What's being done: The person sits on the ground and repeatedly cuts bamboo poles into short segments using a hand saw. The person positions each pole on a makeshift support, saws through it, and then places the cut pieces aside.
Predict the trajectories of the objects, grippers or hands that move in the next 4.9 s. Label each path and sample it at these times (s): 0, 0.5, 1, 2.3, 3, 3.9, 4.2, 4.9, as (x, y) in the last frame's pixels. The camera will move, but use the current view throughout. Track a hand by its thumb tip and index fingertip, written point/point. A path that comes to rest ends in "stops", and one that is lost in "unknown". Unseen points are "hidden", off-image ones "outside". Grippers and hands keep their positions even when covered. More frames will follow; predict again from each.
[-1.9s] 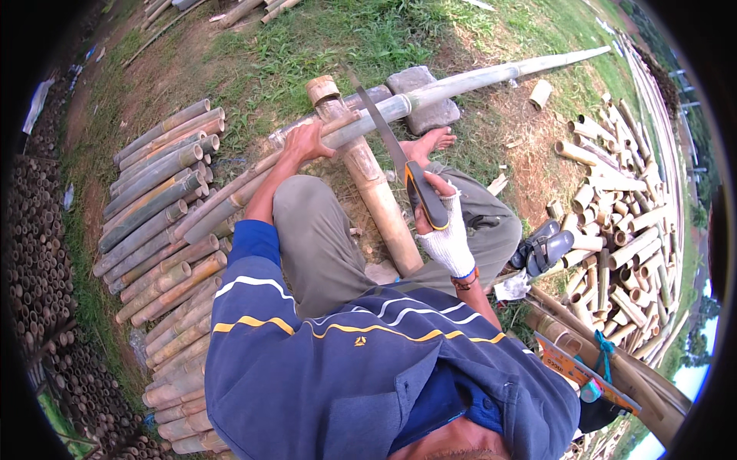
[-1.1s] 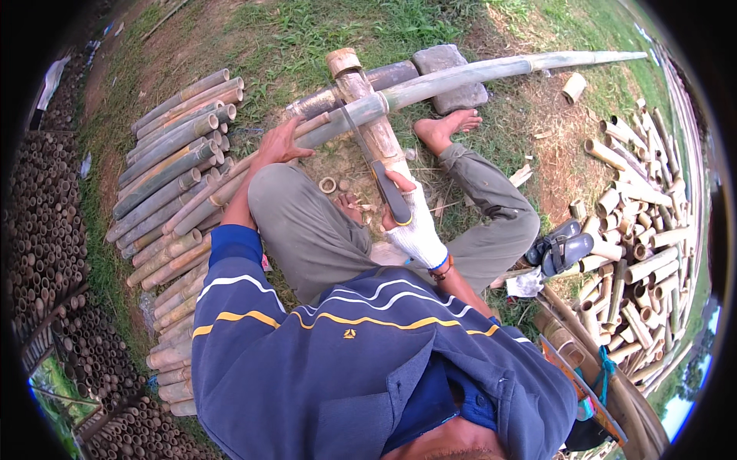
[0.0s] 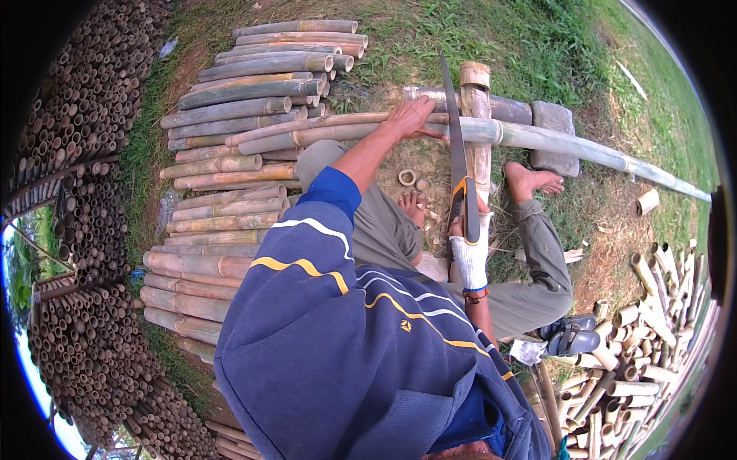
hand saw with orange and black handle: (457, 159) (519, 182) (548, 223) (560, 230) (540, 221) (528, 213) (523, 211) (515, 207)
thin brown bamboo measuring stick: (334, 121) (326, 119) (322, 119) (381, 115) (389, 111) (337, 109) (349, 115) (345, 122)
left hand: (444, 138)/(432, 109) (441, 115)/(437, 98) (443, 116)/(435, 102) (511, 137)/(503, 119) (505, 130)/(493, 117) (431, 112)/(427, 99) (452, 127)/(449, 111) (447, 119)/(441, 107)
right hand: (457, 222)/(472, 196) (510, 247)/(534, 227) (534, 277)/(547, 272) (543, 281)/(565, 272) (519, 276)/(546, 258) (507, 268)/(532, 249) (503, 268)/(529, 248) (501, 266)/(524, 245)

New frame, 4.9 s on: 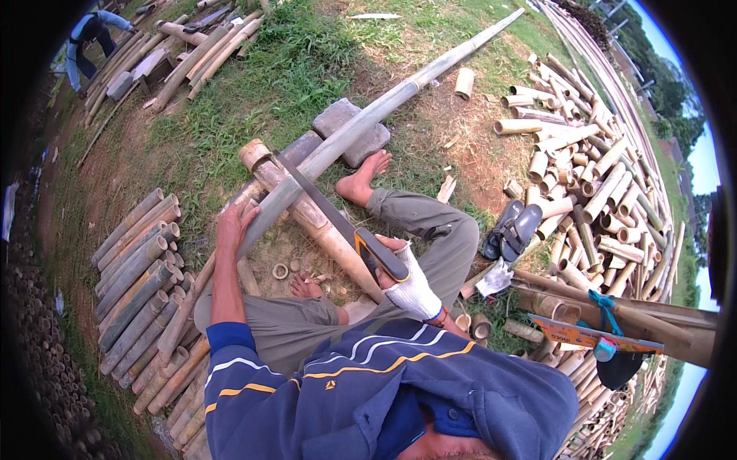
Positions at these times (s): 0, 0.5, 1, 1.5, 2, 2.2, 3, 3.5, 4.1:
hand saw with orange and black handle: (342, 224) (343, 226) (338, 221) (346, 223) (336, 228) (325, 224) (288, 243) (290, 246) (302, 253)
thin brown bamboo measuring stick: (201, 279) (183, 290) (179, 296) (185, 286) (188, 289) (190, 288) (195, 284) (193, 287) (186, 294)
left hand: (259, 210)/(250, 204) (279, 203)/(267, 194) (275, 202)/(260, 203) (267, 206)/(258, 200) (260, 215)/(249, 208) (261, 216)/(249, 209) (269, 233)/(249, 215) stops
right hand: (378, 270)/(378, 239) (386, 265)/(391, 229) (385, 261)/(392, 224) (388, 264)/(394, 228) (379, 271)/(378, 236) (367, 270)/(366, 238) (311, 279)/(303, 243) (313, 285)/(307, 251) (346, 293)/(328, 263)

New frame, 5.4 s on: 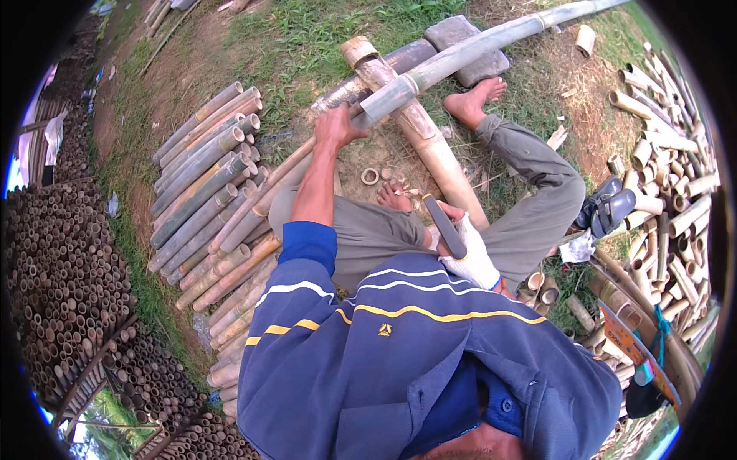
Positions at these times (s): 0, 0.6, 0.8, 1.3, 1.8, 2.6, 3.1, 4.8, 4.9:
hand saw with orange and black handle: (417, 187) (369, 114) (375, 120) (378, 117) (373, 83) (367, 67) (397, 113) (429, 164) (419, 142)
long grey-green bamboo pole: (427, 74) (426, 70) (430, 73) (436, 70) (433, 51) (441, 49) (438, 51) stops
thin brown bamboo measuring stick: (274, 178) (272, 180) (253, 182) (259, 188) (266, 195) stops
left hand: (366, 135)/(345, 114) (361, 125)/(345, 103) (326, 115)/(312, 100) (350, 140)/(337, 116) (354, 118)/(341, 94) (365, 116)/(348, 93) stops
right hand: (406, 206)/(413, 166) (391, 153)/(391, 123) (393, 165)/(394, 134) (394, 159)/(395, 125) (391, 127)/(393, 95) (389, 121)/(392, 90) (421, 167)/(422, 131) (454, 214)/(456, 179) (441, 191)/(442, 156)

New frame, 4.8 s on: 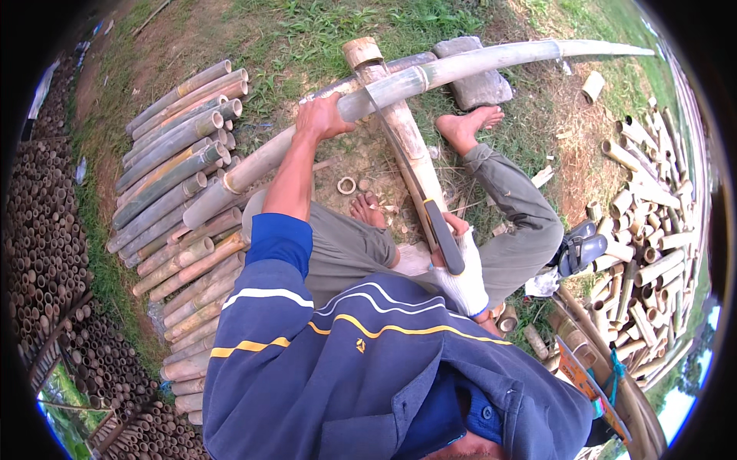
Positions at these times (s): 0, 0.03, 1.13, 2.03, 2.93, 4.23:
hand saw with orange and black handle: (415, 186) (408, 162) (407, 160) (402, 139) (375, 88) (395, 135)
long grey-green bamboo pole: (442, 71) (444, 71) (436, 62) (428, 52) (440, 56) (434, 52)
left hand: (352, 128)/(338, 100) (353, 125)/(339, 96) (355, 118)/(335, 95) (353, 112)/(333, 93) (354, 105)/(337, 82) (350, 107)/(333, 83)
right hand: (431, 242)/(439, 207) (421, 216)/(429, 181) (425, 221)/(433, 187) (425, 199)/(429, 163) (394, 140)/(398, 108) (419, 197)/(423, 161)

